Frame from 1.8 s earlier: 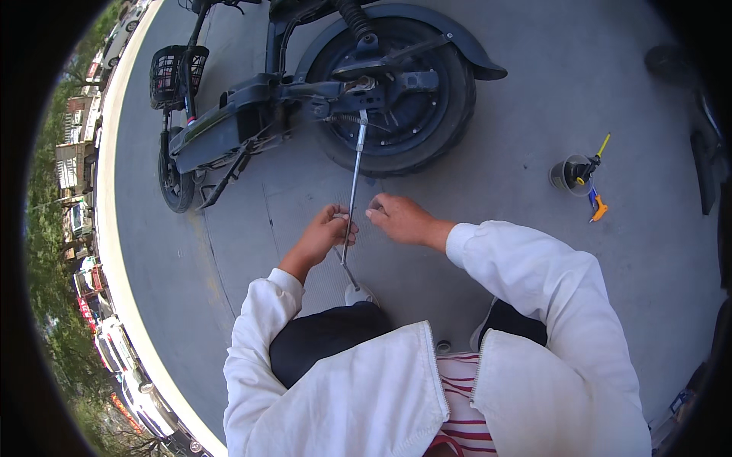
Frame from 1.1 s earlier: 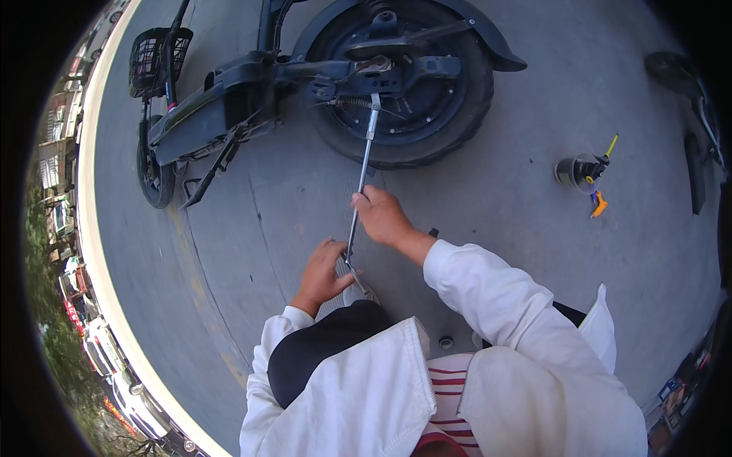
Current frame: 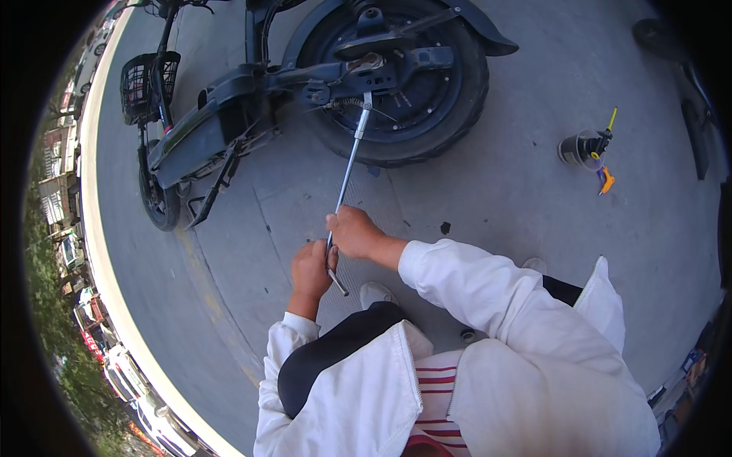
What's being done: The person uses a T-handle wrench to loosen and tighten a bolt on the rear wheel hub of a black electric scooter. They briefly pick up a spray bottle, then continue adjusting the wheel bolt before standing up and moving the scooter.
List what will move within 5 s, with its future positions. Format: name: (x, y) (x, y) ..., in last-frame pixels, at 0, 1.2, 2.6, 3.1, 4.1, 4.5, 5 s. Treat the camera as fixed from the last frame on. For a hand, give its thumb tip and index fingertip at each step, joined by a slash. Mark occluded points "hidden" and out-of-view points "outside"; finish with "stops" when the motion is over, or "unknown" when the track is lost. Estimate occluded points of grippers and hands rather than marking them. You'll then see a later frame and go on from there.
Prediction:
silver T-handle socket wrench: (342, 194) (356, 193) (360, 192) (344, 188) (365, 192) (341, 188) (353, 190)
left hand: (335, 247)/(326, 252) (369, 258)/(353, 253) (377, 260)/(360, 255) (335, 247)/(327, 246) (381, 268)/(367, 255) (335, 251)/(324, 244) (358, 261)/(344, 248)
right hand: (323, 223)/(336, 228) (347, 224)/(356, 230) (355, 218)/(365, 228) (329, 215)/(334, 222) (357, 212)/(365, 225) (325, 210)/(333, 220) (341, 210)/(348, 224)

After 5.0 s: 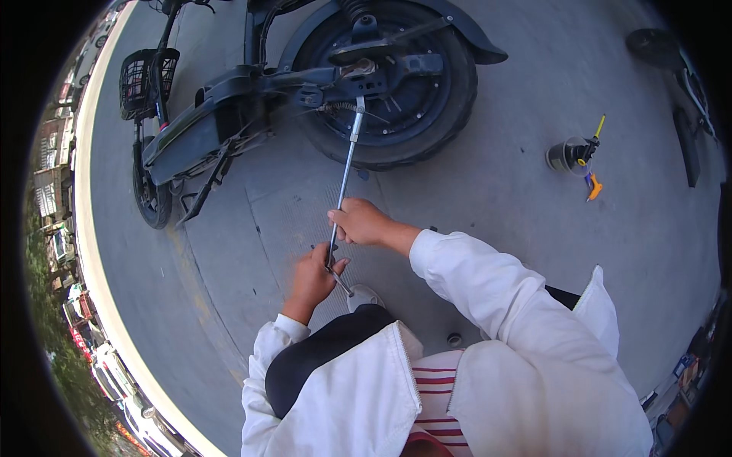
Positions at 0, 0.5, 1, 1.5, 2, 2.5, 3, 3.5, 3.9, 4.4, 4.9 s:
silver T-handle socket wrench: (342, 193) (365, 193) (365, 196) (366, 198) (345, 188) (339, 188) (342, 191) (354, 195) (380, 191) (366, 194) (360, 189)
left hand: (345, 263)/(332, 250) (372, 249)/(374, 261) (363, 231)/(367, 252) (368, 232)/(371, 257) (338, 222)/(337, 242) (335, 218)/(334, 236) (338, 219)/(336, 235) (360, 224)/(356, 238) (394, 235)/(393, 253) (373, 231)/(368, 241) (361, 226)/(357, 233)
right hand: (329, 212)/(335, 226) (363, 197)/(366, 210) (388, 193)/(389, 205) (402, 191)/(406, 203) (423, 192)/(429, 202) (435, 194)/(438, 204) (425, 197)/(429, 208) (426, 195)/(430, 204) (432, 196)/(434, 203) stops

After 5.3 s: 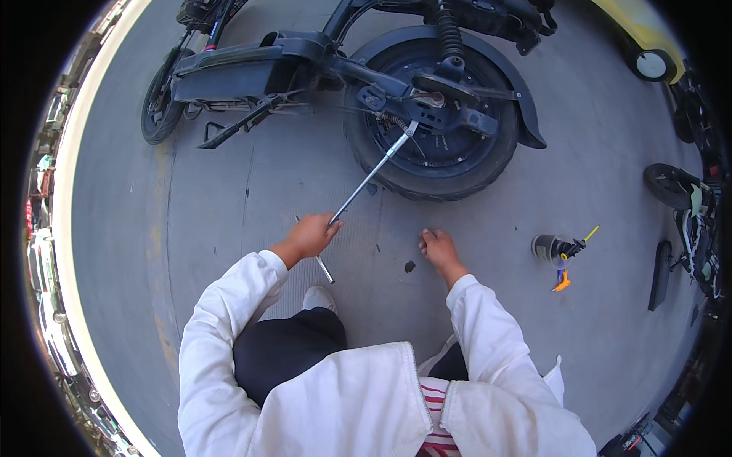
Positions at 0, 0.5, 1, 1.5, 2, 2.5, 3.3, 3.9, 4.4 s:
silver T-handle socket wrench: (357, 192) (354, 195) (343, 183) (360, 196) (373, 206) (379, 210) (381, 206) (369, 193) (383, 212)
left hand: (340, 223)/(330, 230) (334, 224)/(323, 229) (334, 228)/(324, 233) (343, 239)/(332, 242) (358, 249)/(350, 250) (371, 264)/(365, 261) (328, 263)/(348, 272) (312, 222)/(319, 236) (343, 265)/(353, 272)
right hand: (425, 231)/(421, 238) (420, 234)/(416, 242) (412, 229)/(413, 232) (431, 224)/(425, 227) (430, 229)/(425, 233) (399, 217)/(387, 231) (364, 219)/(360, 234) (374, 213)/(363, 223) (397, 197)/(376, 212)

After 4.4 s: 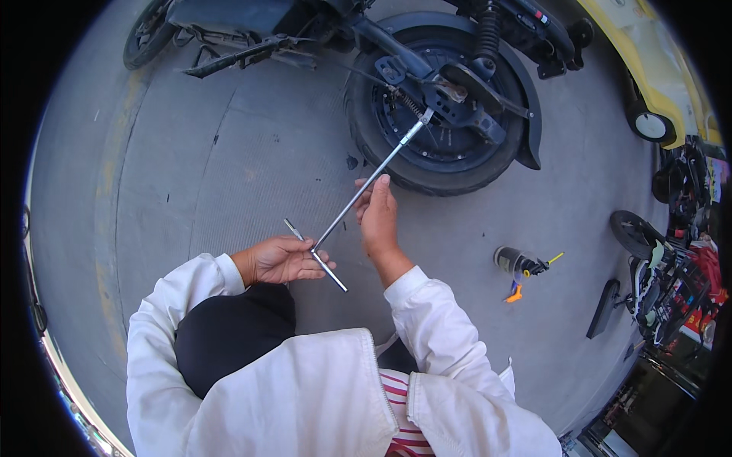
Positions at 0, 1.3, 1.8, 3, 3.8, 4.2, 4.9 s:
silver T-handle socket wrench: (365, 189) (346, 164) (370, 185) (351, 166) (343, 161) (364, 180) (359, 177)
left hand: (310, 237)/(319, 247) (289, 188)/(286, 204) (319, 226)/(318, 241) (292, 197)/(296, 215) (282, 188)/(284, 201) (309, 221)/(314, 235) (306, 215)/(310, 227)
right hand: (384, 176)/(356, 187) (394, 181)/(363, 192) (386, 181)/(358, 193) (388, 186)/(361, 198) (386, 191)/(364, 203) stops

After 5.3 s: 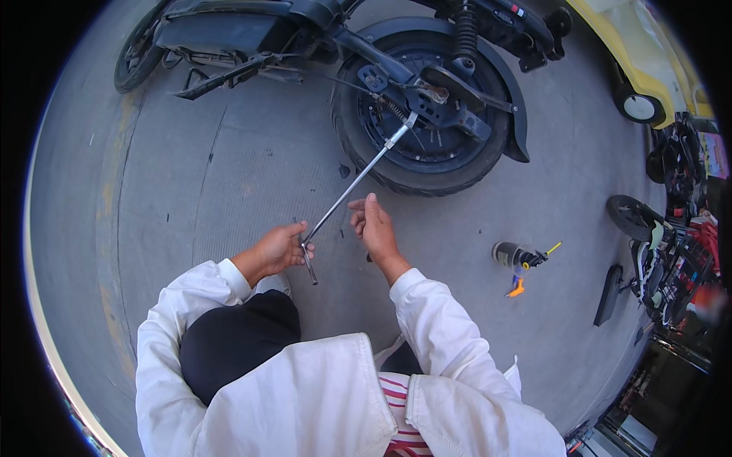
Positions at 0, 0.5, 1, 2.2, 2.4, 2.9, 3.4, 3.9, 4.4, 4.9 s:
silver T-handle socket wrench: (353, 184) (357, 189) (355, 185) (342, 176) (360, 184) (332, 169) (359, 189) (332, 170) (358, 188) (334, 168)
left hand: (304, 223)/(308, 235) (317, 271)/(318, 244) (313, 254)/(317, 221) (300, 230)/(293, 218) (325, 258)/(316, 239) (280, 210)/(274, 209) (326, 265)/(319, 231) (275, 217)/(280, 202) (322, 259)/(321, 232) (281, 212)/(280, 204)
right hand: (372, 195)/(351, 208) (342, 202)/(335, 217) (338, 200)/(330, 213) (346, 205)/(338, 214) (351, 206)/(342, 217) (356, 206)/(347, 215) (351, 206)/(342, 215) (359, 205)/(350, 215) (352, 208)/(345, 218) (360, 207)/(351, 216)

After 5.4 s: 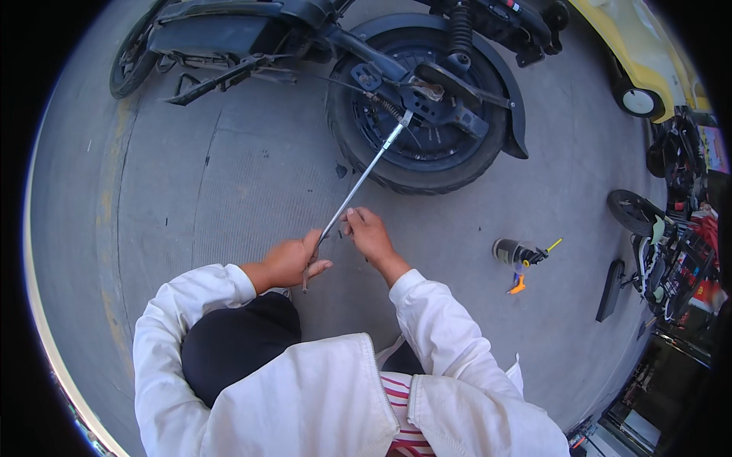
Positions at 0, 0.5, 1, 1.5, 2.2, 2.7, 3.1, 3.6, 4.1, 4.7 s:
silver T-handle socket wrench: (353, 191) (334, 173) (358, 193) (359, 193) (353, 179) (327, 163) (330, 165) (330, 160) (354, 180) (336, 168)
left hand: (324, 264)/(320, 241) (280, 224)/(281, 211) (313, 287)/(337, 259) (317, 248)/(337, 246) (328, 213)/(320, 239) (301, 192)/(275, 221) (308, 196)/(281, 228) (306, 185)/(278, 212) (336, 213)/(319, 248) (311, 206)/(291, 231)
right hand: (351, 210)/(345, 221) (354, 207)/(346, 217) (367, 192)/(337, 212) (353, 193)/(340, 216) (410, 246)/(411, 250) (411, 264)/(409, 262) (423, 264)/(422, 263) (423, 266)/(424, 265) (420, 269)/(422, 267) (421, 272)/(424, 271)

